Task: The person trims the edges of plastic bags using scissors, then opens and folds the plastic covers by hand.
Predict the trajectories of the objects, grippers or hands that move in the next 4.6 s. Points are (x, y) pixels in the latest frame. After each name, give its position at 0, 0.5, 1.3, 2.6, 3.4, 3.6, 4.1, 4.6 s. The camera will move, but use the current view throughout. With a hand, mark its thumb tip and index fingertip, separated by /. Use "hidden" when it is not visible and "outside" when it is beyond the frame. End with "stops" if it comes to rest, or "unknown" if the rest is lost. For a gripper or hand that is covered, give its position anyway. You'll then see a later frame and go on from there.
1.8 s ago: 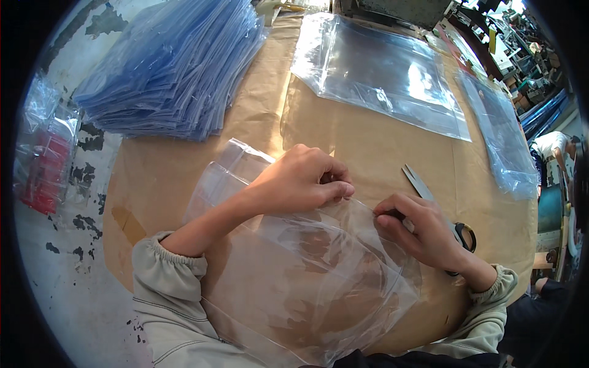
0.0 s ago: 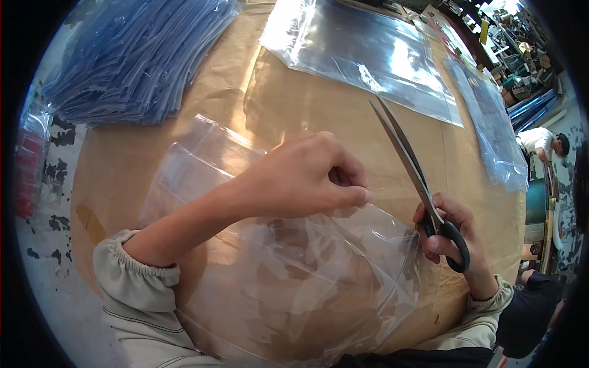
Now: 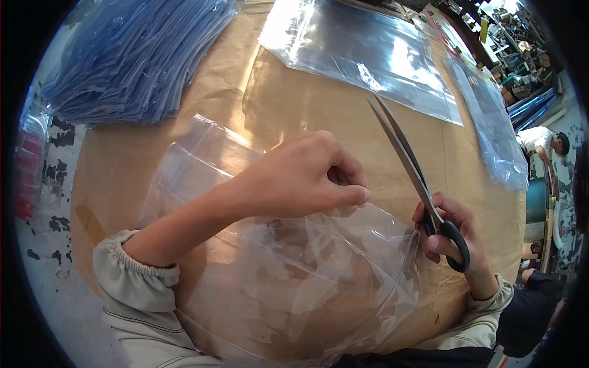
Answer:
black-handled scissors: (425, 197) (429, 199) (425, 216) (422, 207) (414, 238) (416, 235) stops
clear plastic cover: (281, 258) (274, 256) (274, 248) (274, 251) (275, 265) stops
left hand: (361, 197)/(352, 194) (318, 166)/(312, 160) (338, 166)/(330, 165) (320, 158)/(316, 156) (324, 182)/(316, 185) stops
right hand: (423, 243)/(417, 215) (452, 244)/(431, 221) (440, 255)/(434, 230) (436, 252)/(429, 224) (420, 277)/(417, 248) (423, 278)/(421, 248) stops

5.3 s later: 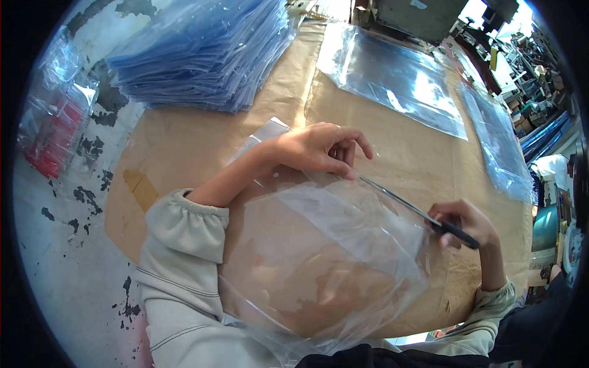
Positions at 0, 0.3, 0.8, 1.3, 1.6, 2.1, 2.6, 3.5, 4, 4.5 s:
black-handled scissors: (427, 217) (439, 185) (443, 204) (449, 200) (448, 199) (448, 199) (449, 199) (447, 199) (444, 195) (444, 195)
clear plastic cover: (318, 248) (349, 258) (353, 259) (358, 249) (358, 249) (362, 252) (360, 253) stops
left hand: (352, 178)/(367, 159) (377, 175)/(382, 151) (362, 183)/(359, 186) (373, 182)/(363, 185) (379, 179)/(372, 187) (385, 186)/(379, 190) (384, 185)/(376, 191) (380, 187)/(374, 191) (370, 181)/(372, 173) (374, 180)/(377, 174)
right hand: (436, 245)/(431, 227) (459, 212)/(444, 198) (462, 230)/(448, 212) (471, 232)/(457, 204) (469, 232)/(455, 202) (469, 231)/(455, 199) (470, 227)/(454, 199) (469, 231)/(454, 201) (475, 224)/(453, 200) (469, 225)/(450, 199)

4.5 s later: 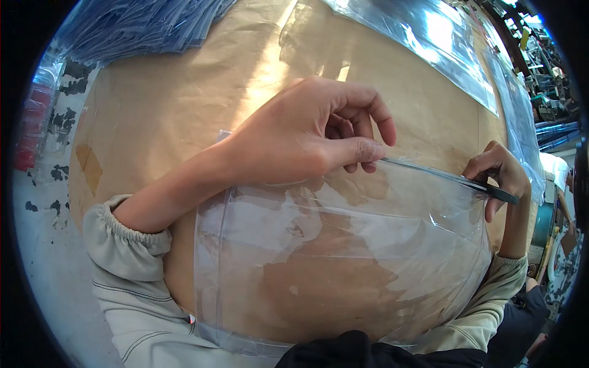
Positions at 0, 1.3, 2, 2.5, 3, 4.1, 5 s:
clear plastic cover: (341, 255) (335, 253) (332, 251) (331, 249) stops
left hand: (376, 152)/(380, 142) (348, 154)/(341, 160) (357, 152)/(352, 158) (348, 151)/(347, 154) (343, 146)/(344, 132) (342, 145)/(342, 137) (344, 146)/(346, 134)
right hand: (484, 227)/(465, 185) (502, 234)/(469, 192) (482, 234)/(464, 190) (482, 235)/(465, 190) (482, 235)/(461, 186) (472, 234)/(460, 189) (478, 229)/(461, 184)

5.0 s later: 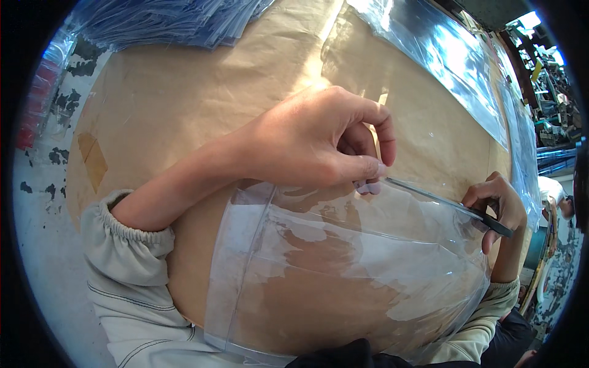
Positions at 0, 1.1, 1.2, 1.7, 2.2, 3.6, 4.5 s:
black-handled scissors: (459, 206) (456, 204) (456, 205) (453, 205) (454, 202) (446, 190) (440, 209)
clear plastic cover: (350, 270) (346, 267) (346, 266) (346, 266) (343, 263) (349, 271) (345, 285)
left hand: (375, 173)/(377, 160) (366, 181)/(387, 140) (367, 181)/(387, 141) (364, 181)/(383, 147) (349, 171)/(362, 148) (298, 134)/(317, 114) (326, 178)/(320, 192)
right hand: (480, 255)/(468, 211) (471, 253)/(463, 211) (472, 255)/(465, 211) (470, 257)/(464, 213) (480, 255)/(463, 212) (461, 236)/(452, 204) (460, 261)/(445, 218)

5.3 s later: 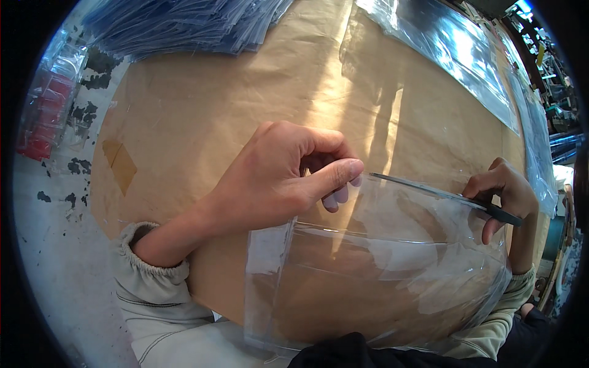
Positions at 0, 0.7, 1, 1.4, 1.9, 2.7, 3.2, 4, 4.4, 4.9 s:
left hand: (352, 168)/(348, 184) (354, 171)/(352, 184) (354, 173)/(353, 184) (356, 176)/(353, 185) (356, 174)/(353, 185) (358, 171)/(356, 182) (356, 171)/(353, 181) (346, 164)/(357, 135) (348, 164)/(360, 137) (324, 179)/(343, 151)

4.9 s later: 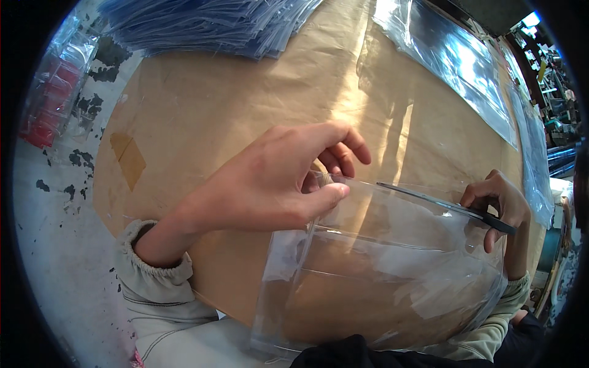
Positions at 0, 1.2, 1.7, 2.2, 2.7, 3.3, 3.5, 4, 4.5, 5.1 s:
black-handled scissors: (457, 207) (454, 204) (456, 203) (458, 200) (454, 200) (456, 201) (456, 201) (448, 198) (445, 193) (452, 188)
clear plastic cover: (379, 274) (377, 273) (377, 271) (377, 270) (375, 271) (373, 267) (370, 265) (363, 268) (358, 265) (367, 253)
left hand: (338, 184)/(357, 159) (365, 182)/(372, 153) (357, 179)/(373, 139) (355, 176)/(360, 114) (355, 179)/(366, 126) (351, 174)/(354, 174) (350, 170)/(347, 175) (342, 155)/(335, 180) (339, 141)/(327, 177) (341, 158)/(345, 168)
right hand: (481, 256)/(466, 212) (471, 254)/(462, 210) (479, 256)/(465, 209) (478, 257)/(467, 206) (472, 255)/(463, 205) (476, 254)/(463, 207) (477, 256)/(464, 207) (467, 258)/(458, 204) (465, 254)/(456, 201) (471, 244)/(458, 196)

